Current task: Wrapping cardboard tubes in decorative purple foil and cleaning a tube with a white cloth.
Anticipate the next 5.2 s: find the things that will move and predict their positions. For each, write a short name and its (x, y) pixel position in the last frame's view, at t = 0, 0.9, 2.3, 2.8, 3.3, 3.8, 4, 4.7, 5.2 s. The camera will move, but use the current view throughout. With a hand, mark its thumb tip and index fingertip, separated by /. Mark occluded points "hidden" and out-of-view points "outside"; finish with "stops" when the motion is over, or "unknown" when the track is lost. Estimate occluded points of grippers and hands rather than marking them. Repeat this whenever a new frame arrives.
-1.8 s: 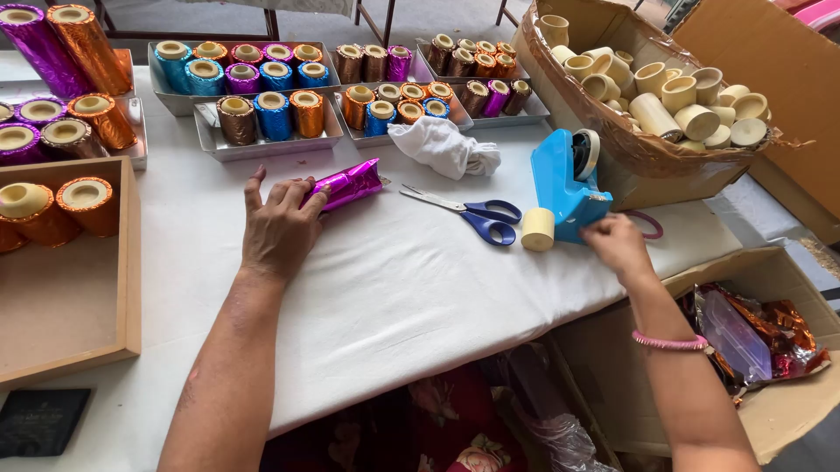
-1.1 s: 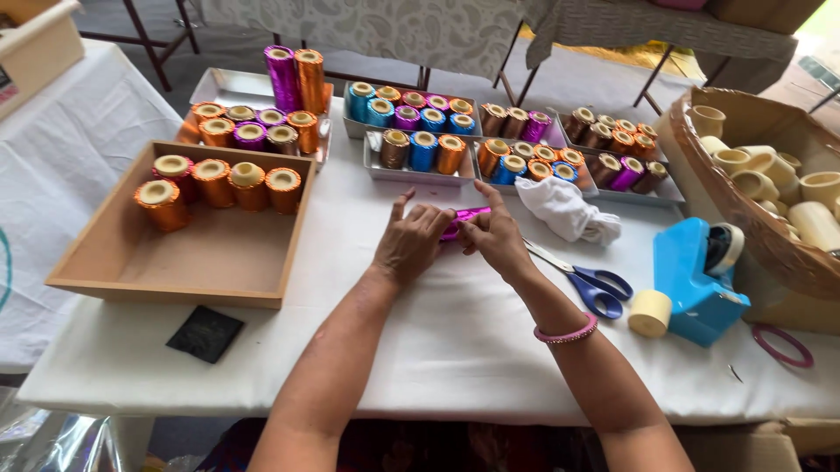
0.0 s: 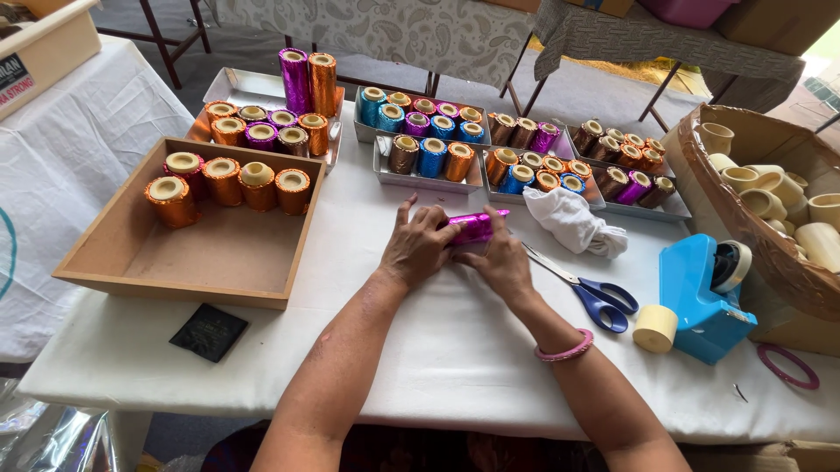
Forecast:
purple foil-wrapped tube: (472, 228) (467, 204) (469, 224) (462, 222) (456, 225) (459, 223) (459, 223) (459, 224) (464, 232)
left hand: (455, 249)/(460, 228) (471, 224)/(411, 179) (464, 230)/(461, 212) (460, 227)/(453, 216) (455, 225)/(450, 215) (457, 222)/(450, 212) (457, 222)/(449, 213) (463, 214)/(451, 215) (459, 207)/(457, 197)
right hand: (461, 253)/(492, 205) (458, 229)/(496, 192) (480, 212)/(485, 203) (473, 219)/(495, 193) (478, 217)/(473, 207) (482, 219)/(477, 207) (480, 220)/(475, 205) (466, 227)/(469, 209) (473, 229)/(473, 203)

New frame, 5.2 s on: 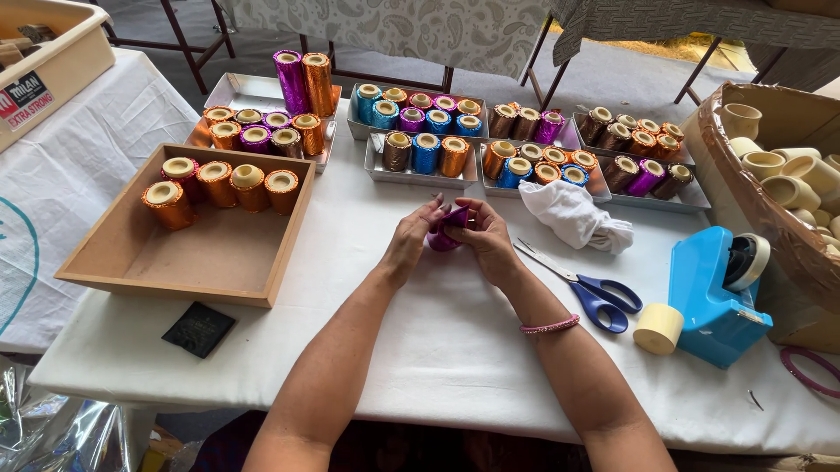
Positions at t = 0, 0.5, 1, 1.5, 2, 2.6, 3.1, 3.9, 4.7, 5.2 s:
left hand: (436, 207)/(441, 196) (446, 240)/(449, 205) (443, 234)/(449, 206) (445, 233)/(452, 221) (436, 228)/(441, 219) (436, 231)/(440, 222) (449, 244)/(445, 222) (452, 239)/(458, 233) (455, 232)/(470, 224) (454, 230)/(469, 224)
right hand: (453, 229)/(456, 202) (456, 216)/(457, 217) (455, 226)/(451, 219) (453, 233)/(449, 223) (455, 230)/(446, 220) (447, 248)/(446, 223) (450, 239)/(451, 233) (487, 196)/(467, 199) (768, 288)/(765, 308) (778, 301)/(766, 305)

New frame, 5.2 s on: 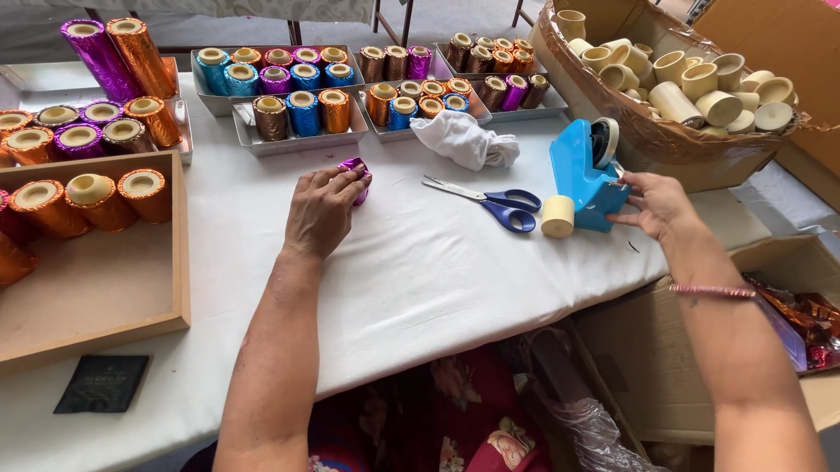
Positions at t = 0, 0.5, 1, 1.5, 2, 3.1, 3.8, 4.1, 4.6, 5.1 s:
left hand: (353, 190)/(366, 179) (352, 190)/(365, 180) (357, 196)/(361, 182) (350, 205)/(349, 182) (359, 202)/(353, 167) (361, 201)/(341, 173) (348, 205)/(330, 164) (342, 204)/(332, 161) (342, 196)/(324, 163) (342, 203)/(342, 164)
right hand: (626, 173)/(619, 179) (624, 193)/(621, 200) (500, 192)/(497, 184) (372, 174)/(374, 134) (369, 182)/(376, 145) (378, 183)/(378, 153) (358, 197)/(369, 175) (356, 199)/(374, 167) (364, 194)/(387, 162) (354, 218)/(361, 186)

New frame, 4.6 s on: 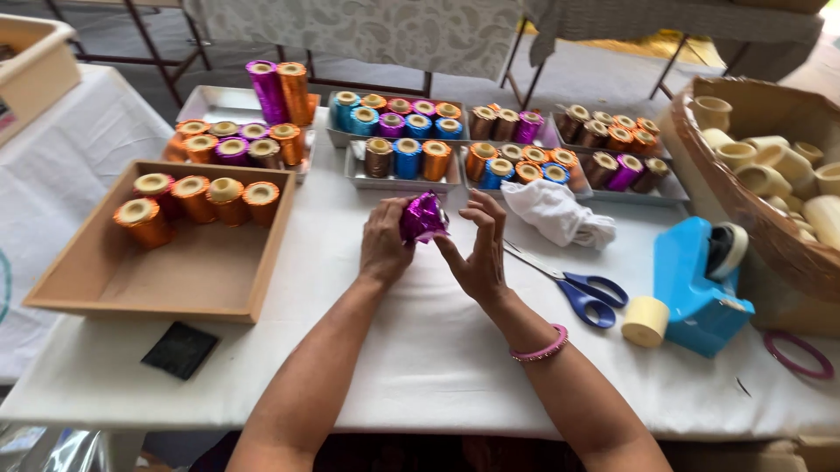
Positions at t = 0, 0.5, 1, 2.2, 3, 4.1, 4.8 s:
purple foil-wrapped tube: (423, 219) (438, 227) (437, 217) (431, 209) (429, 215) (442, 235) (430, 215)
left hand: (418, 231)/(409, 199) (416, 238)/(424, 203) (437, 246)/(423, 209) (443, 246)/(411, 211) (441, 239)/(419, 211) (424, 243)/(427, 204) (438, 243)/(427, 213)
right hand: (435, 235)/(462, 211) (422, 255)/(436, 227) (444, 232)/(445, 216) (448, 229)/(462, 207) (447, 227)/(461, 208) (459, 223)/(460, 207) (439, 237)/(453, 199)

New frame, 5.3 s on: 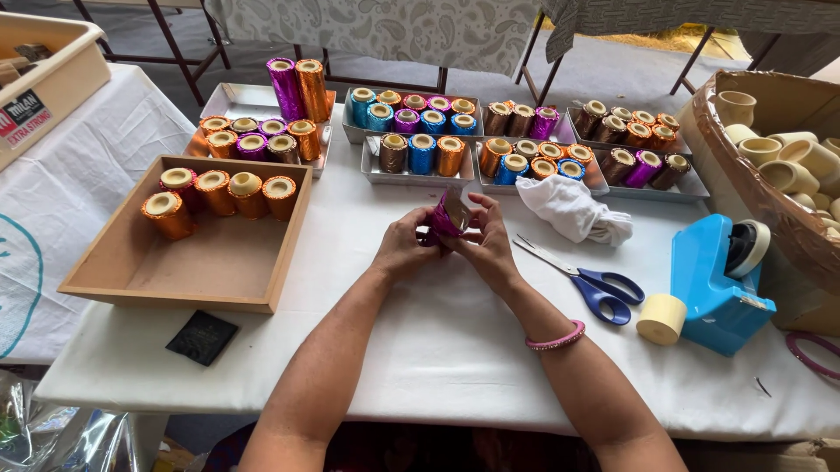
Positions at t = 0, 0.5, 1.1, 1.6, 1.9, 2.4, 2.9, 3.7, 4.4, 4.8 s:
purple foil-wrapped tube: (448, 219) (453, 234) (438, 229) (439, 227) (437, 230) (436, 235) (437, 233) (439, 236) (438, 232) (435, 224)
left hand: (450, 247)/(444, 213) (442, 237)/(454, 212) (433, 226)/(434, 217) (434, 242)/(431, 231) (439, 246)/(436, 225) (442, 249)/(434, 222) (439, 246)/(436, 231) (438, 246)/(440, 226) (444, 249)/(439, 226) (449, 242)/(435, 216)
right hand: (444, 238)/(468, 195) (450, 237)/(468, 204) (435, 252)/(440, 241) (440, 246)/(445, 226) (441, 244)/(452, 226) (440, 246)/(449, 218) (440, 246)/(448, 226) (439, 250)/(445, 223) (458, 245)/(455, 219) (464, 244)/(459, 215)

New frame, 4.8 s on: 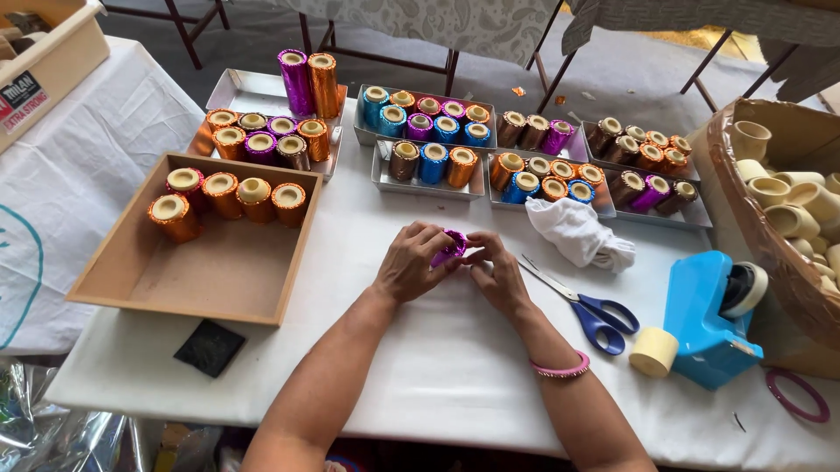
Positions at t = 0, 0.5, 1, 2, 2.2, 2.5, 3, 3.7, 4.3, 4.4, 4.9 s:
small cream cardboard cap: hidden hidden hidden hidden hidden hidden hidden (837, 256) (501, 207) (465, 222) (456, 244)
left hand: (462, 269)/(450, 243) (455, 269)/(450, 232) (456, 264)/(450, 232) (466, 261)/(466, 236) (466, 257)/(467, 235) (465, 259)/(458, 246) (464, 259)/(458, 248) (458, 263)/(448, 249) (462, 265)/(449, 234) (462, 268)/(443, 224) (456, 259)/(451, 235)
right hand: (474, 268)/(472, 240) (465, 271)/(468, 233) (456, 266)/(463, 237) (833, 274)/outside (813, 252)/(824, 257) (818, 245)/(822, 255) (775, 268)/(821, 274) outside (498, 219)/(504, 203) (467, 237)/(469, 219) (457, 253)/(461, 240)

